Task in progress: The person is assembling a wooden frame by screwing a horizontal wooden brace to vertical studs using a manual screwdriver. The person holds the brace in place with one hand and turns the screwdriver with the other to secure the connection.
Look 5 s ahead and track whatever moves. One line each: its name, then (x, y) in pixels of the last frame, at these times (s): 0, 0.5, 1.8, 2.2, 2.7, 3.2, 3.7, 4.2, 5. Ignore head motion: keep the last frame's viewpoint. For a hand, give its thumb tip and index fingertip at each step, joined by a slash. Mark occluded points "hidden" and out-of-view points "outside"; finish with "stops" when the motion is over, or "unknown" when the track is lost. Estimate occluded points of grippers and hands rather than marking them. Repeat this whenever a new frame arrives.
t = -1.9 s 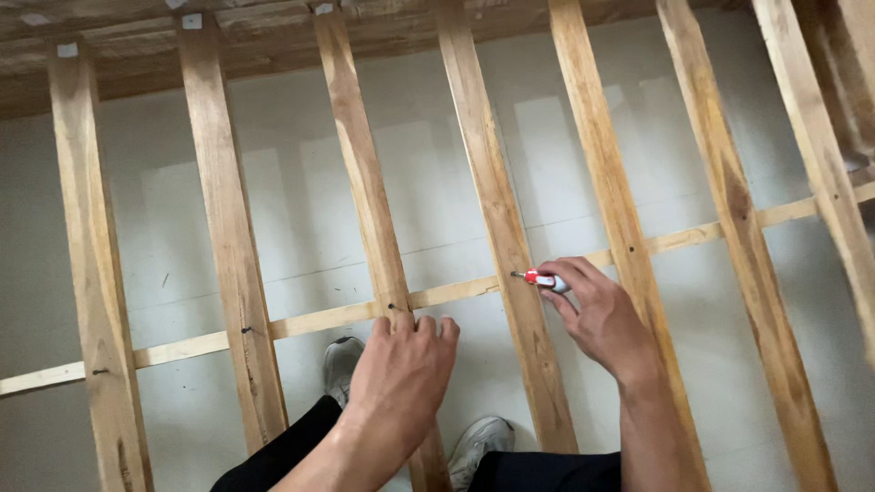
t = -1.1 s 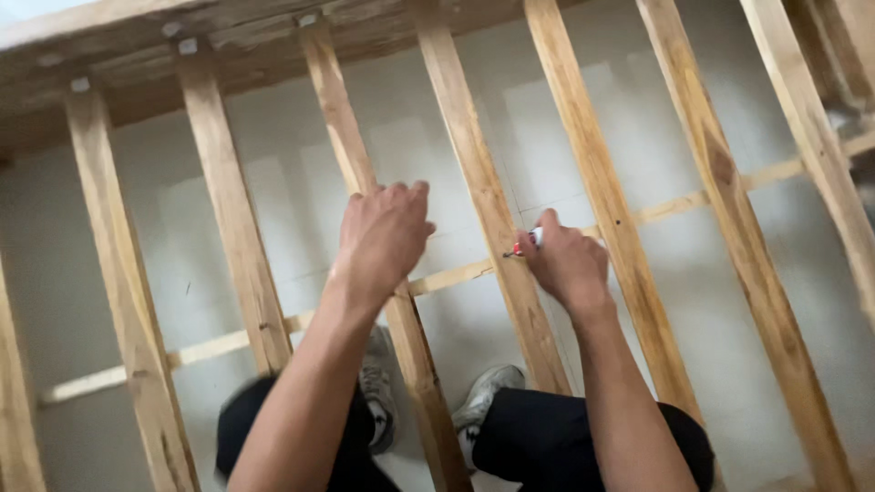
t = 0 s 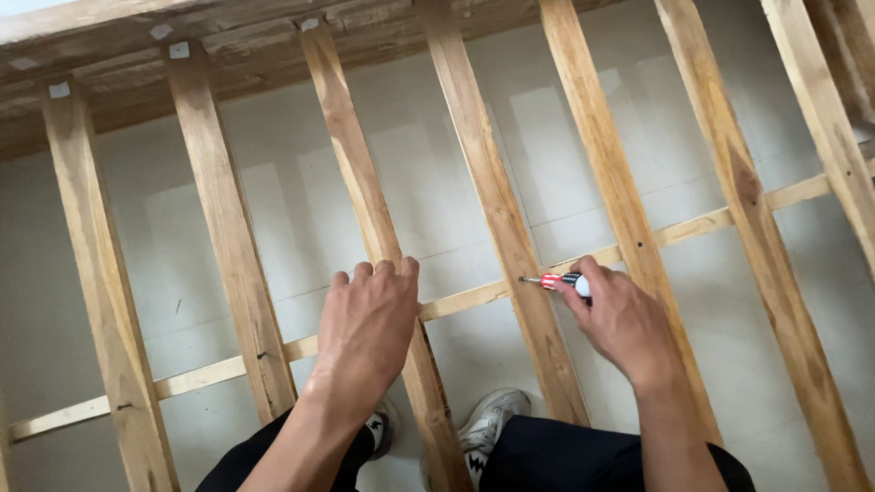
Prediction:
screwdriver with stars-and-stripes handle: (559, 282) (550, 284) (546, 276) (548, 267) (544, 272) (549, 269) (548, 269) (557, 262) (541, 269)
left hand: (408, 315)/(399, 280) (419, 306)/(404, 278) (428, 302)/(414, 280) (429, 301)/(416, 275) (428, 303)/(417, 278) (425, 303)/(412, 277) (429, 301)/(416, 276) stops
right hand: (564, 285)/(575, 280) (556, 295)/(546, 277) (549, 286)/(541, 270) (535, 256)/(565, 251) (532, 270)/(545, 258) (550, 236)/(540, 263) (530, 251)/(539, 274) (558, 230)/(544, 247) (544, 231)/(540, 263)

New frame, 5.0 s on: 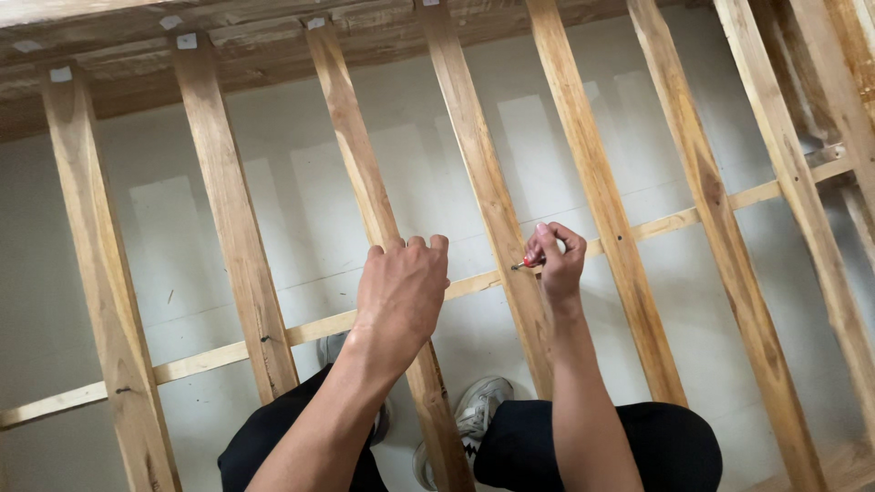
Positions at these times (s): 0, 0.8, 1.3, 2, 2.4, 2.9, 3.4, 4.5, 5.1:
right hand: (539, 222)/(535, 251) (592, 215)/(564, 233) (547, 209)/(538, 238) (549, 215)/(557, 227) (582, 218)/(555, 229) (554, 212)/(544, 238) (561, 210)/(554, 222) (562, 207)/(545, 250) (570, 220)/(549, 232)

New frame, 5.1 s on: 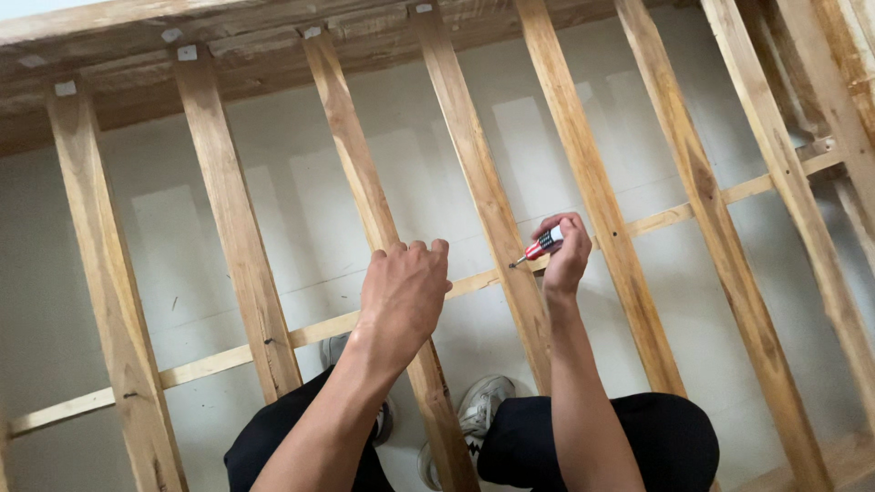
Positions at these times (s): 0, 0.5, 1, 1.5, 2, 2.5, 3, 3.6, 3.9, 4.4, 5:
right hand: (565, 217)/(545, 230) (553, 211)/(539, 239) (550, 216)/(554, 235) (539, 215)/(527, 242) (540, 228)/(548, 261) (547, 220)/(555, 227) (553, 215)/(541, 241) (538, 221)/(549, 251) (542, 227)/(534, 228) (558, 221)/(546, 229) (537, 219)/(538, 242)

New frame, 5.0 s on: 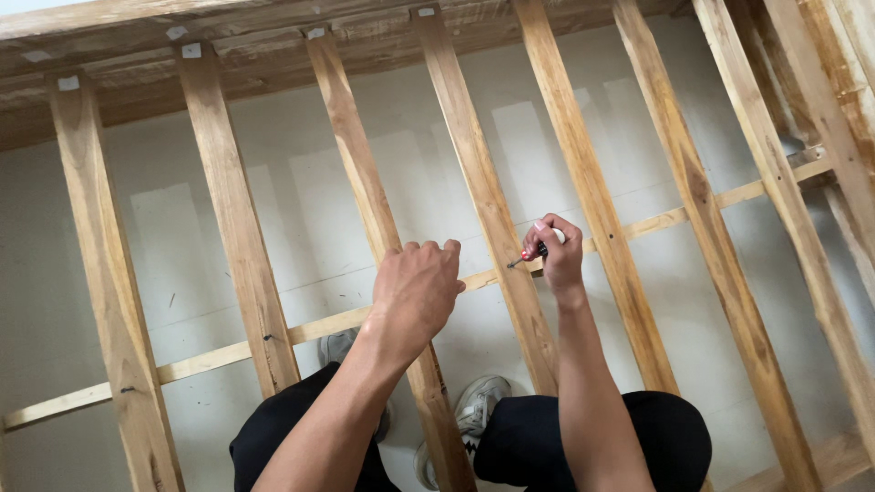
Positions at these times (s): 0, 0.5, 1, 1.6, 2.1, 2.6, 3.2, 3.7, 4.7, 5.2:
screwdriver with stars-and-stripes handle: (532, 251) (535, 249) (530, 252) (533, 250) (574, 259) (514, 269) (449, 278) (496, 276) (476, 267) (587, 405)
left hand: (455, 292)/(442, 259) (456, 290)/(443, 259) (455, 290)/(443, 260) (456, 292)/(444, 259) (481, 285)/(470, 253) (492, 288)/(490, 278) (427, 285)/(421, 279) (472, 284)/(467, 279) (466, 233)/(450, 234) (517, 371)/(489, 386)
right hand: (537, 219)/(537, 243) (538, 222)/(542, 219) (554, 222)/(539, 236) (542, 219)/(540, 239) (636, 238)/(626, 248) (577, 252)/(564, 247) (502, 313)/(532, 292) (522, 270)/(524, 262) (503, 258)/(494, 275) (639, 358)/(621, 395)

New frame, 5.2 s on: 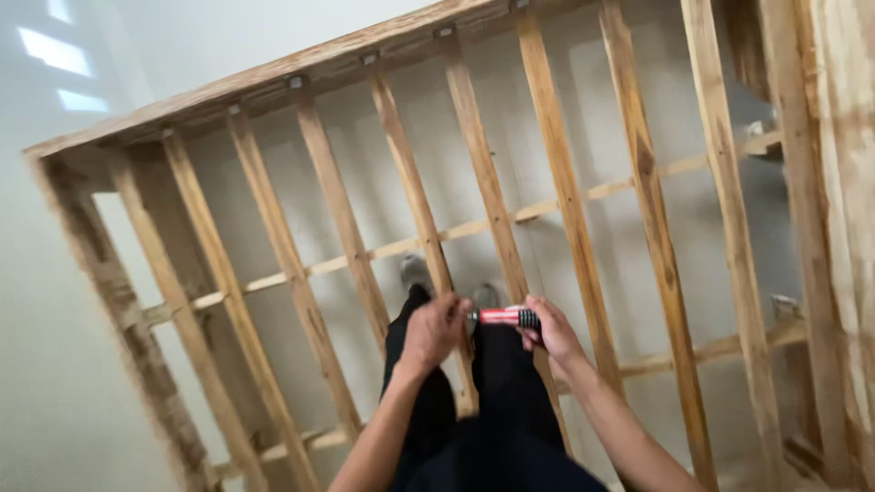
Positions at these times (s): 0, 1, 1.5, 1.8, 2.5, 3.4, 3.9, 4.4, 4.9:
screwdriver with stars-and-stripes handle: (500, 316) (466, 447) (490, 471) (503, 489) (654, 427) outside outside (854, 349) (726, 383)
left hand: (468, 303)/(461, 309) (405, 417)/(416, 402) (447, 459)/(455, 435) (449, 476)/(456, 452) (556, 397)/(551, 388) outside outside/(871, 334) (762, 335)/(748, 331) (619, 351)/(610, 348)
right hand: (528, 297)/(521, 312) (520, 449)/(485, 457) (565, 474)/(516, 475) (587, 490)/(524, 488) (723, 409)/(669, 416) outside outside outside/(852, 368) (790, 365)/(734, 406)

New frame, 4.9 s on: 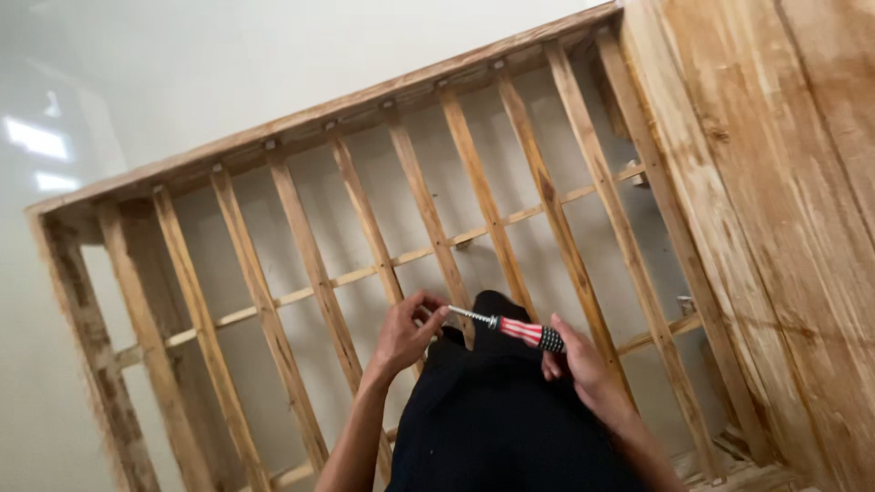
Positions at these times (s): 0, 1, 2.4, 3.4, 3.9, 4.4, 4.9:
screwdriver with stars-and-stripes handle: (514, 328) (497, 339) (512, 217) (510, 203) (503, 206) (501, 206) (496, 213)
left hand: (447, 308)/(446, 308) (428, 316)/(431, 316) (494, 251)/(491, 250) (485, 247)/(482, 235) (454, 257)/(457, 252) stops
right hand: (553, 317)/(528, 346) (541, 332)/(520, 357) (514, 203)/(518, 196) (505, 204)/(523, 186) (497, 211)/(508, 191) (496, 211)/(505, 194) (489, 214)/(495, 206)

